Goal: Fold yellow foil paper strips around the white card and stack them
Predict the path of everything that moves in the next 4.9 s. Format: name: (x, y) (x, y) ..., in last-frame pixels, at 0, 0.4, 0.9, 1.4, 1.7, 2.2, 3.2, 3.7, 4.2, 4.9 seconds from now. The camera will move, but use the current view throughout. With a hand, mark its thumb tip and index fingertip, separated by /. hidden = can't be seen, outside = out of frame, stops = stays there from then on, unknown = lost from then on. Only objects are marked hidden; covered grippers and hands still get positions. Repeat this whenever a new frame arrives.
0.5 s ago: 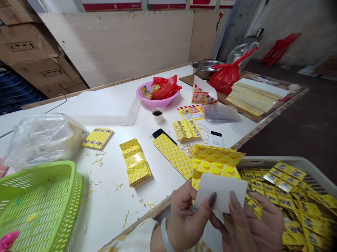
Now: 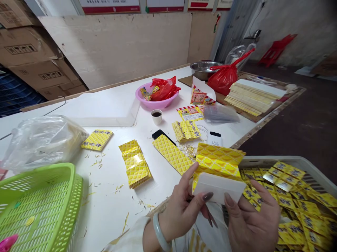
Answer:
yellow patterned foil strip with white back: (219, 175) (222, 187) (205, 180) (194, 173) (156, 137) (133, 162) stops
yellow patterned foil strip with white back: (173, 155) (173, 155) (173, 155) (173, 155) (173, 155) (173, 155) (167, 154) (168, 148) (176, 182) (187, 187)
left hand: (205, 196)/(193, 164) (201, 208)/(211, 191) (197, 210)/(208, 192) (194, 220)/(191, 204) (138, 181)/(148, 185) (126, 183)/(129, 180) (134, 182)/(130, 171) (141, 174)/(139, 163) (167, 163)/(159, 147) (185, 235)/(188, 205)
right hand: (225, 196)/(248, 183) (226, 210)/(225, 207) (220, 222)/(223, 214) (204, 211)/(209, 207) (160, 180)/(161, 181) (151, 172)/(153, 163) (175, 159)/(182, 156) (174, 159)/(184, 153) (192, 188)/(189, 163) unknown

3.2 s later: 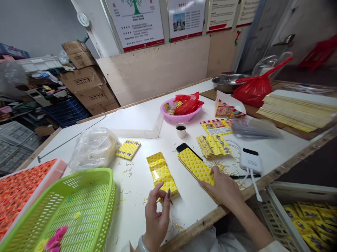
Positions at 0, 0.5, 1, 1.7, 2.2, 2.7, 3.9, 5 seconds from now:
yellow patterned foil strip with white back: (199, 170) (201, 164) (226, 203) (250, 210) (250, 211) (239, 207) (231, 186) (237, 195)
left hand: (166, 196)/(163, 183) (172, 188)/(169, 176) (201, 180)/(189, 162) outside/(237, 233) (232, 251)/(230, 234) (222, 206)/(198, 176) (218, 210)/(201, 189) (234, 245)/(226, 227)
right hand: (203, 177)/(211, 174) (203, 177)/(214, 171) (233, 214)/(225, 184) unknown

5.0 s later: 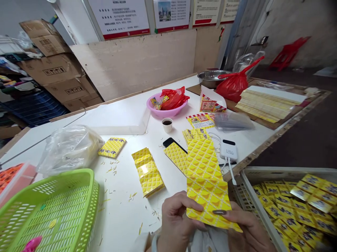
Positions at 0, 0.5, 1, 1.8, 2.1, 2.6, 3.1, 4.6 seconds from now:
yellow patterned foil strip with white back: (206, 183) (214, 178) (200, 196) (208, 226) (206, 209) (210, 217) (204, 217) (207, 210)
left hand: (207, 229)/(202, 213) (203, 202)/(169, 176) (197, 179)/(197, 167) (210, 226)/(204, 186) (202, 214)/(206, 209) (201, 196)/(198, 211) (194, 185)/(180, 165) (199, 202)/(188, 164)

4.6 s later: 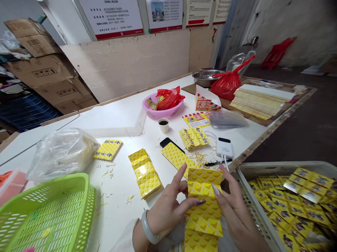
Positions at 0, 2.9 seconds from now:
yellow patterned foil strip with white back: (204, 209) (150, 176)
left hand: (196, 201)/(184, 164) (141, 178)/(139, 154)
right hand: (218, 187)/(219, 168) (161, 168)/(155, 165)

